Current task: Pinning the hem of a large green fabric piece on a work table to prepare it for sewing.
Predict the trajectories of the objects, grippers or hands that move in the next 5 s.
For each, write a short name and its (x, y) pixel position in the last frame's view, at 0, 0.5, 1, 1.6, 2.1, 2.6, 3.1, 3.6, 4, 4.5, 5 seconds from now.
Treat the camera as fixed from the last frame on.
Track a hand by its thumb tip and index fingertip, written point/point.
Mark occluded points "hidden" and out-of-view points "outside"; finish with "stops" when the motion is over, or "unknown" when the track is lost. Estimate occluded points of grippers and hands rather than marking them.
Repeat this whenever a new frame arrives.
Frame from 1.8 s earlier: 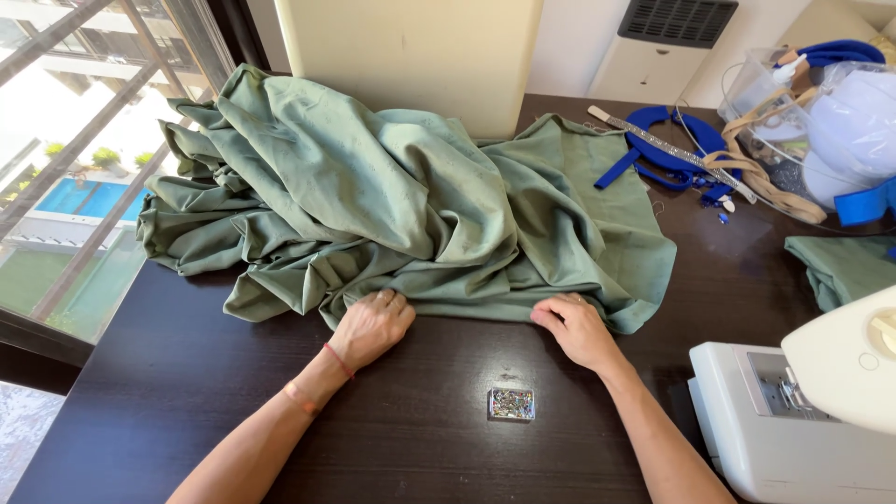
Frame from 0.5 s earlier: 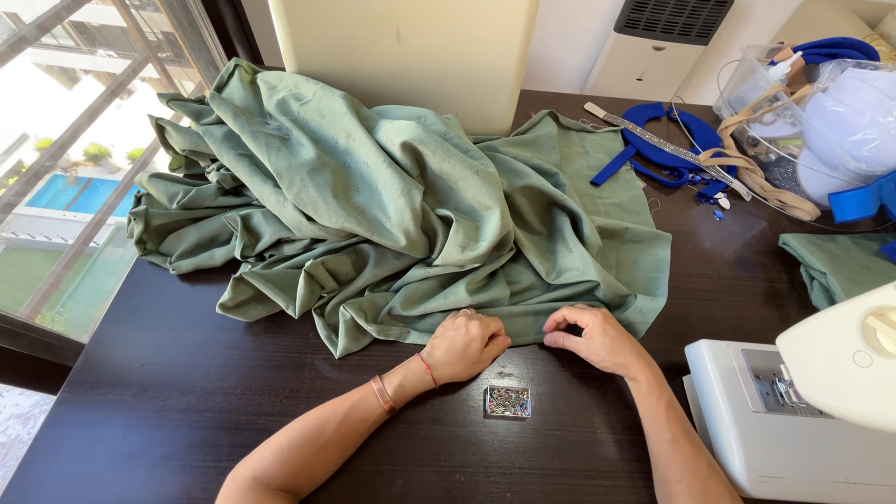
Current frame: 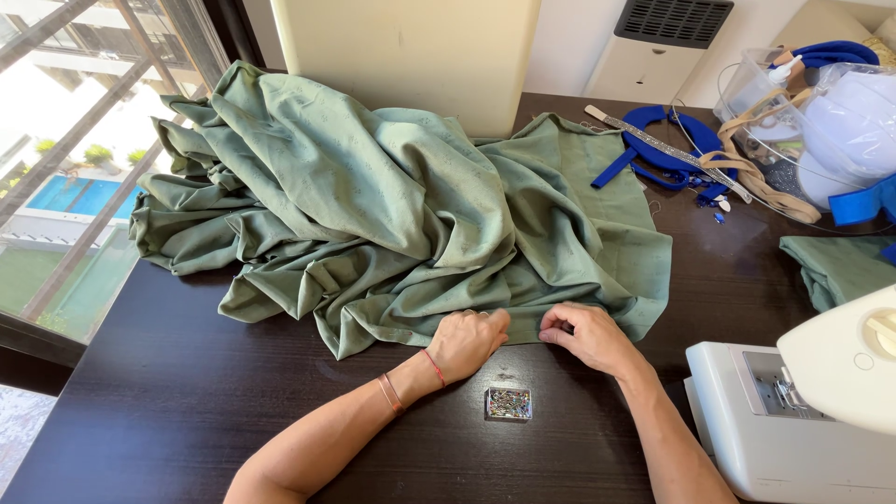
left hand: (503, 339)/(496, 332) (503, 332)/(497, 339) (472, 351)/(462, 328) (414, 345)/(413, 328) (417, 339)/(405, 339) (415, 329)/(413, 328) (494, 340)/(484, 341) (486, 343)/(477, 344) (458, 339)/(441, 340) (441, 350)/(424, 349) (420, 341)/(409, 336)
right hand: (540, 338)/(543, 331) (541, 340)/(541, 333) (543, 332)/(551, 331) (557, 347)/(573, 352) (555, 348)/(569, 355) (537, 342)/(553, 347) (541, 343)/(556, 345) (540, 343)/(555, 346) (538, 342)/(555, 347) (538, 342)/(554, 349) (522, 343)/(539, 348)

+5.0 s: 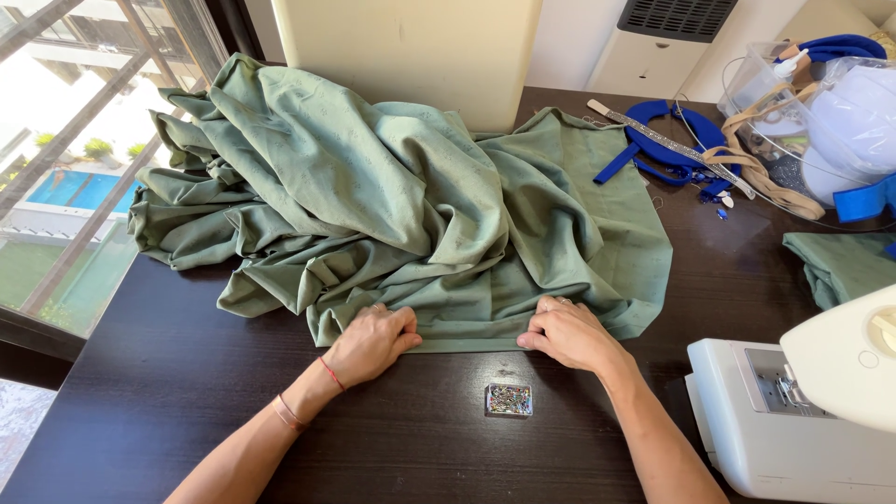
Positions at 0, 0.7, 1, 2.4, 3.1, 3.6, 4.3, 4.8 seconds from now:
left hand: (419, 340)/(408, 334) (441, 331)/(437, 340) (497, 352)/(497, 352) (489, 337)/(504, 320) (482, 338)/(494, 326) (488, 338)/(492, 330) (493, 347)/(493, 339) (490, 335)/(487, 322)
right hand: (522, 341)/(539, 347) (516, 337)/(537, 343) (517, 333)/(539, 342) (507, 383)/(491, 366) (522, 319)/(522, 313) (516, 324)/(519, 318) (512, 335)/(517, 325) (554, 333)/(549, 298)

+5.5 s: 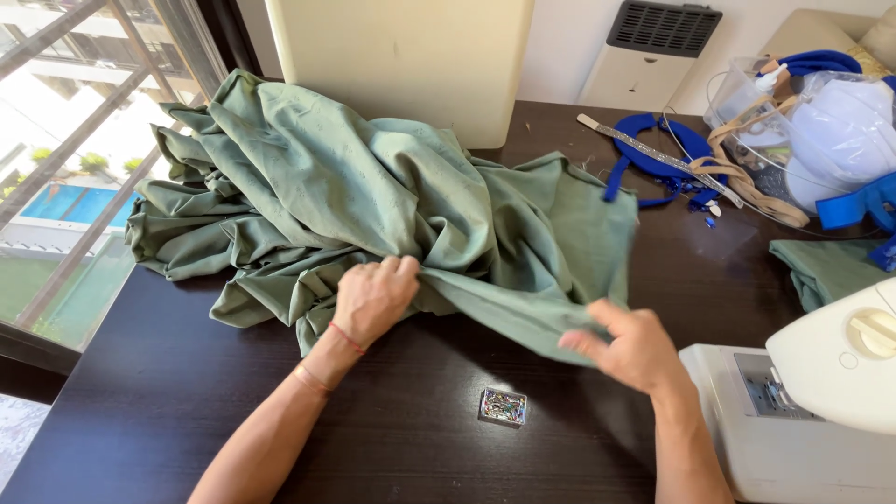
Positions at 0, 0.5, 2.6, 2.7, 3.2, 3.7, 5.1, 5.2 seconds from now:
large green fabric: (392, 227) (400, 246) (400, 220) (399, 223) stops
bunch of colored-head pins: (503, 406) (503, 406) (503, 406) (503, 406) (503, 406) (503, 406) (511, 377) (511, 377)
left hand: (411, 276)/(406, 279) (406, 395)/(381, 385) (460, 296)/(461, 271) (446, 309)/(453, 276) (358, 303)/(357, 310) (488, 362)/(485, 345) (500, 352)/(512, 344) (509, 345)/(527, 339)
right hand: (560, 341)/(578, 327) (502, 285)/(556, 231) outside/(490, 460) (488, 470)/(499, 431) (524, 341)/(523, 324) (536, 317)/(518, 309) (523, 369)/(514, 360) (527, 369)/(515, 359)

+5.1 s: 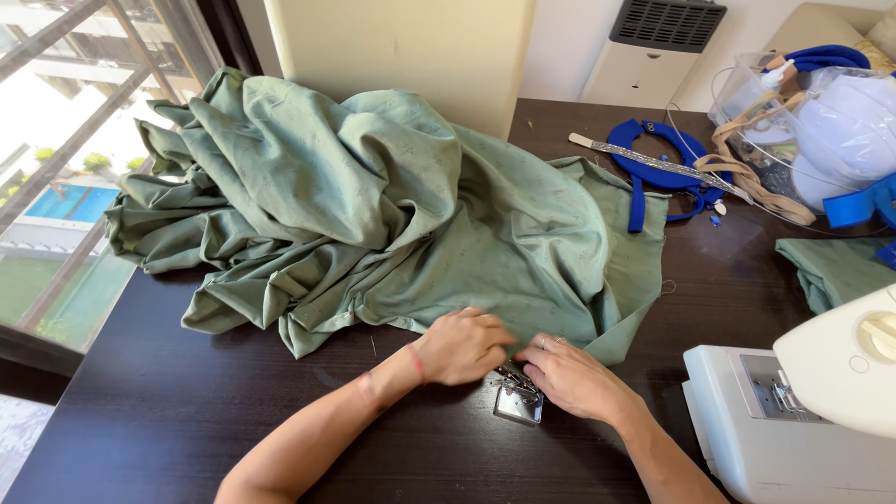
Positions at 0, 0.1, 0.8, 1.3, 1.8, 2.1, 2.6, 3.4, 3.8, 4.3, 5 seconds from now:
bunch of colored-head pins: (514, 377) (513, 376) (508, 380) (513, 389) (517, 396) stops
left hand: (502, 351)/(514, 344) (511, 344)/(530, 338) (509, 304)/(531, 294) (510, 305)/(531, 295) (465, 300)/(470, 289) (415, 331)/(409, 320) (424, 336)/(418, 329) (415, 341)/(404, 337) (415, 340)/(404, 338) (420, 331)/(407, 335) (468, 310)/(474, 308)
right hand: (526, 368)/(516, 359) (529, 368)/(518, 358) (533, 356)/(499, 331) (473, 370)/(466, 339) (510, 364)/(500, 351) (557, 342)/(546, 341) (527, 363)/(527, 343) (523, 352)/(523, 330) (524, 351)/(524, 340) (524, 337)/(530, 342) (514, 325)/(520, 314)

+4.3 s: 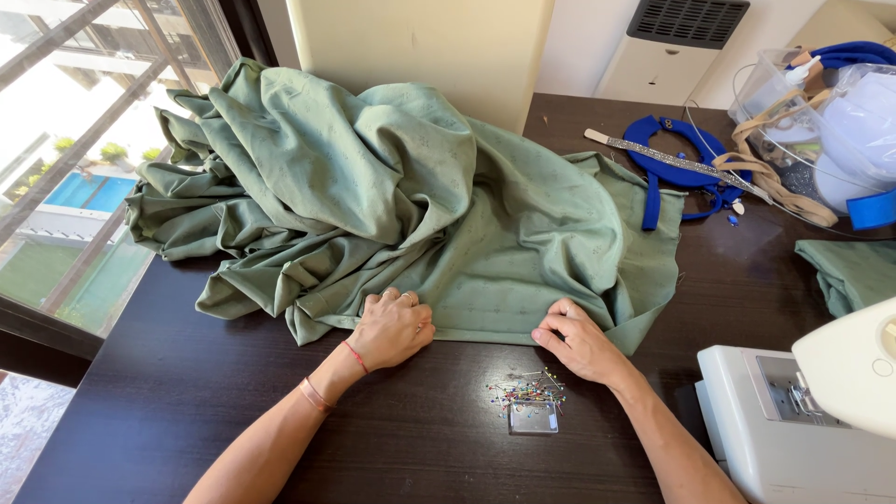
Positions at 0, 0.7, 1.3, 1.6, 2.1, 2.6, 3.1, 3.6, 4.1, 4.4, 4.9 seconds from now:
left hand: (432, 327)/(419, 330) (480, 306)/(486, 305) (509, 327)/(512, 324) (505, 331)/(514, 322) (503, 332)/(515, 320) (496, 334)/(503, 327) (494, 334)/(497, 335) stops
right hand: (536, 335)/(542, 341) (526, 322)/(532, 312) (537, 354)/(544, 354) (536, 373)/(546, 374) (530, 333)/(537, 335) (527, 322)/(527, 320) (528, 325)/(524, 321) (524, 322)/(520, 319) stops

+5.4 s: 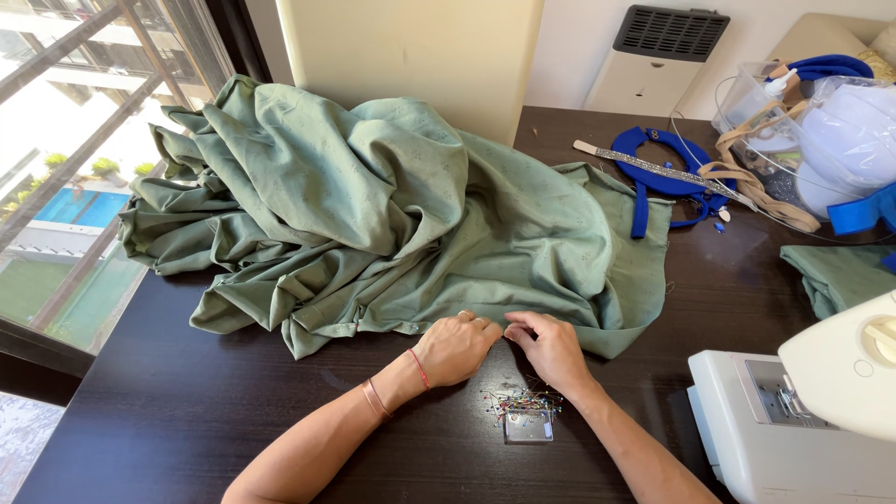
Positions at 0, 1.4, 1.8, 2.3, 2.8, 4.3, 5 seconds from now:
large green fabric: (402, 230) (403, 223) (393, 228) (385, 223) stops
blue ring-shaped fabric piece with straps: (662, 171) (662, 171) (656, 199) (669, 208) stops
glittery silver strap: (658, 169) (658, 169) (656, 196) (676, 211) stops
left hand: (485, 342)/(490, 339) (491, 265)/(484, 247) (477, 274)/(456, 242) (450, 261)/(425, 226) (455, 304)/(452, 298) (421, 307)/(411, 307) (419, 307)/(411, 306)
right hand: (508, 330)/(503, 315) (552, 327)/(543, 319) (560, 256)/(567, 236) (613, 248)/(653, 241) (533, 316)/(535, 300) (546, 302)/(545, 299) (539, 311)/(536, 297)

